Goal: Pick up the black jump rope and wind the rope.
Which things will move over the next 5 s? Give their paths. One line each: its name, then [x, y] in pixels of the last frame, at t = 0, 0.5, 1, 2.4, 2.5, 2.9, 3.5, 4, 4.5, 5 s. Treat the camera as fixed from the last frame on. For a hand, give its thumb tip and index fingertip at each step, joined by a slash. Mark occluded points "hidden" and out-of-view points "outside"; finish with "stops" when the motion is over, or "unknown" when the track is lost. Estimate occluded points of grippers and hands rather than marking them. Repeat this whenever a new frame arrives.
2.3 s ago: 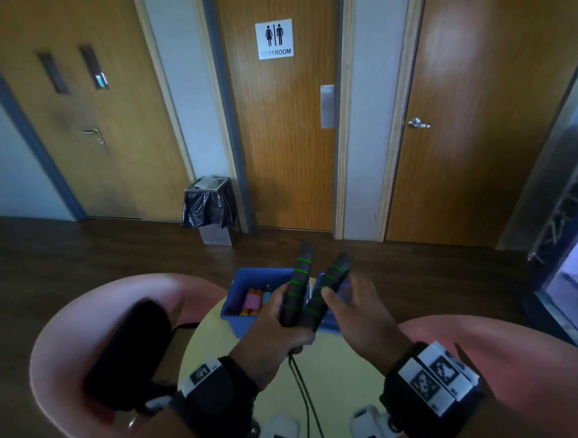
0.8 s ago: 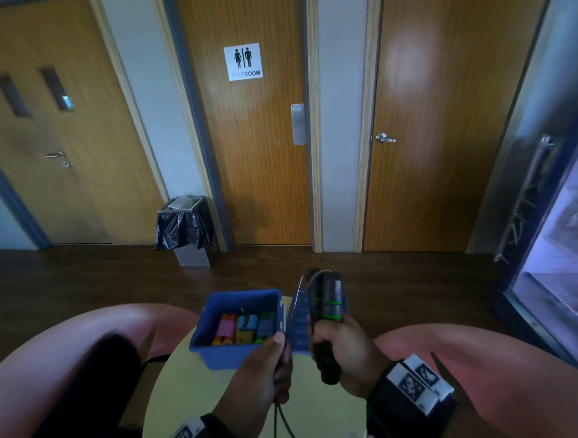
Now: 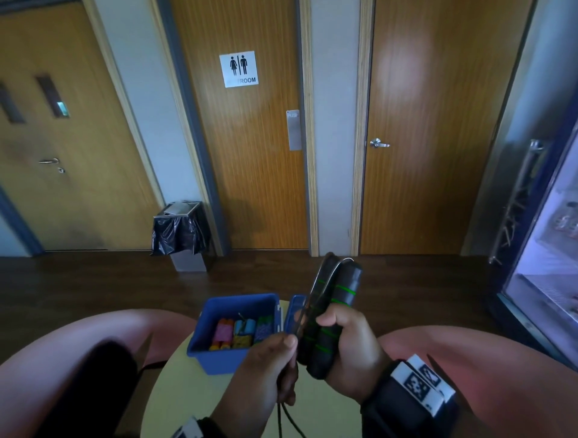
black jump rope with green-striped handles: [328, 314] [318, 309] [311, 310] [307, 313] [308, 313] [304, 326] [286, 388] [286, 341] [297, 349] [314, 355]
left hand: [298, 340]/[292, 367] [286, 357]/[288, 389] [288, 361]/[284, 397] [319, 354]/[307, 311] [320, 354]/[310, 317] [305, 368]/[303, 344] [282, 413]/[284, 388] [255, 329]/[250, 354] [275, 343]/[261, 369] [272, 343]/[283, 354]
right hand: [316, 324]/[299, 318] [308, 314]/[296, 298] [303, 319]/[286, 294] [282, 324]/[270, 312] [282, 326]/[273, 317] [277, 336]/[274, 333] [295, 397]/[291, 372] [293, 362]/[296, 359] [296, 367]/[301, 364] [295, 369]/[293, 367]

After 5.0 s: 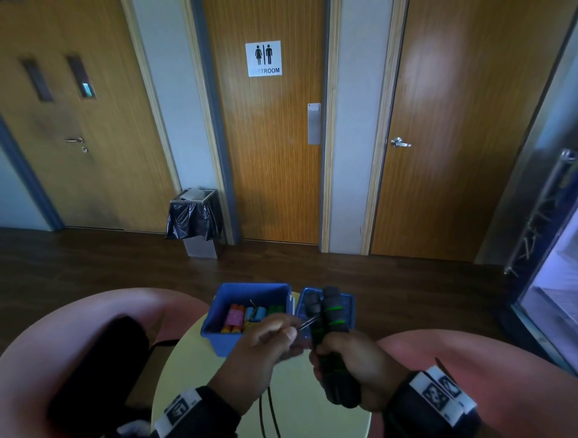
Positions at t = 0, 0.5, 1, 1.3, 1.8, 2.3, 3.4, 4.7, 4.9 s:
black jump rope with green-striped handles: [333, 343] [326, 360] [298, 331] [286, 308] [271, 287] [234, 290] [164, 251] [265, 284] [281, 286]
left hand: [292, 328]/[302, 340] [310, 347]/[294, 347] [290, 322]/[276, 333] [278, 328]/[278, 339] [263, 303]/[271, 315] [219, 308]/[221, 317] [150, 258]/[149, 278] [242, 272]/[236, 290] [257, 273]/[246, 293]
right hand: [314, 355]/[311, 353] [313, 389]/[289, 377] [310, 341]/[288, 306] [306, 321]/[284, 281] [303, 306]/[295, 276] [245, 308]/[239, 282] [168, 267]/[174, 241] [249, 291]/[240, 288] [264, 290]/[251, 285]

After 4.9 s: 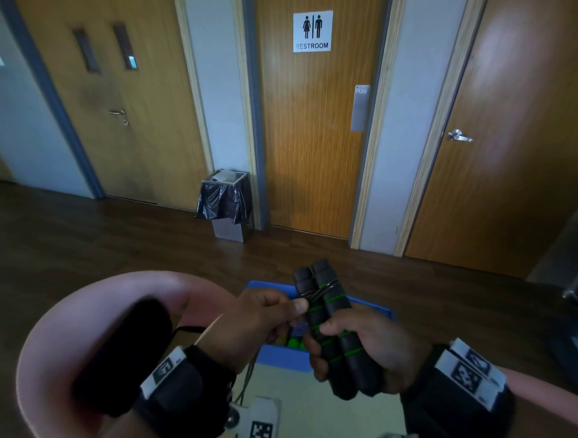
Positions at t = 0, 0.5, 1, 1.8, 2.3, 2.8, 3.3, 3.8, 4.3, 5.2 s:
black jump rope with green-striped handles: [335, 325] [357, 321] [319, 293] [359, 297] [357, 309] [370, 318] [367, 317] [323, 290] [316, 304] [186, 268]
left hand: [306, 304]/[288, 323] [342, 272]/[339, 234] [319, 255]/[308, 241] [325, 289]/[298, 316] [325, 294]/[293, 323] [331, 293]/[300, 322] [342, 275]/[354, 285] [322, 270]/[304, 297] [298, 285]/[280, 310] [174, 245]/[152, 269]
right hand: [315, 331]/[295, 316] [336, 302]/[301, 307] [300, 336]/[294, 298] [356, 333]/[350, 315] [352, 348]/[338, 327] [371, 356]/[334, 327] [362, 326]/[322, 321] [315, 323]/[303, 303] [316, 344]/[299, 326] [172, 273]/[189, 271]

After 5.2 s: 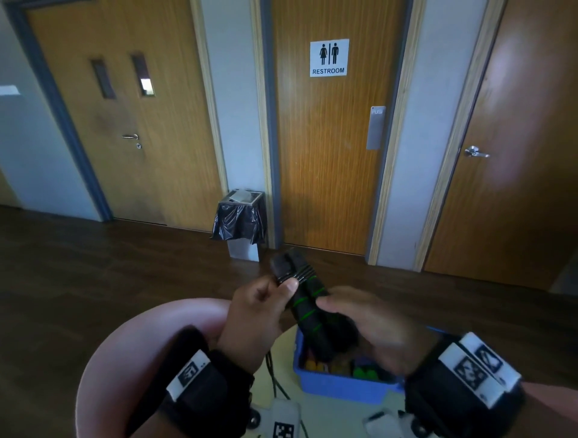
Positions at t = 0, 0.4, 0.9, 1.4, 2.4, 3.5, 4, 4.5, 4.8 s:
black jump rope with green-striped handles: [312, 305] [300, 285] [277, 289] [279, 301] [266, 308] [278, 299] [298, 315] [375, 308] [438, 315]
left hand: [292, 281]/[280, 308] [295, 274]/[284, 296] [256, 267]/[250, 292] [247, 282]/[234, 302] [250, 276]/[227, 305] [252, 289]/[243, 309] [288, 290]/[268, 316] [362, 298]/[353, 316] [417, 300]/[386, 322]
right hand: [309, 313]/[308, 307] [291, 320]/[302, 297] [277, 315]/[254, 302] [282, 331]/[270, 313] [261, 313]/[245, 321] [279, 330]/[263, 317] [302, 333]/[269, 332] [371, 324]/[357, 311] [442, 329]/[421, 323]

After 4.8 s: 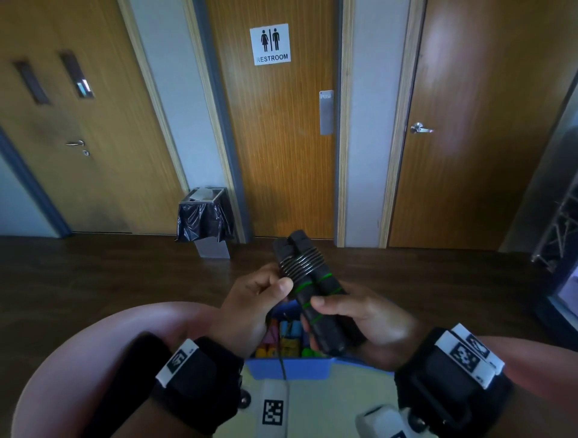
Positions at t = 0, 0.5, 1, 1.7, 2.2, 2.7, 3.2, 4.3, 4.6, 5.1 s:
black jump rope with green-striped handles: [315, 291] [350, 289] [382, 285] [386, 305] [387, 304] [396, 307] [342, 295] [205, 296] [195, 294] [195, 288]
left hand: [296, 279]/[279, 304] [342, 275]/[327, 304] [370, 275]/[349, 300] [365, 284]/[334, 315] [362, 282]/[342, 309] [387, 281]/[374, 289] [349, 278]/[321, 310] [193, 284]/[202, 299] [185, 273]/[183, 302] [182, 280]/[182, 304]
right hand: [308, 304]/[300, 301] [343, 318]/[345, 298] [399, 328]/[368, 312] [412, 339]/[364, 331] [413, 332]/[362, 328] [413, 322]/[361, 327] [338, 332]/[332, 315] [197, 315]/[187, 318] [184, 308]/[168, 316] [178, 320]/[189, 310]

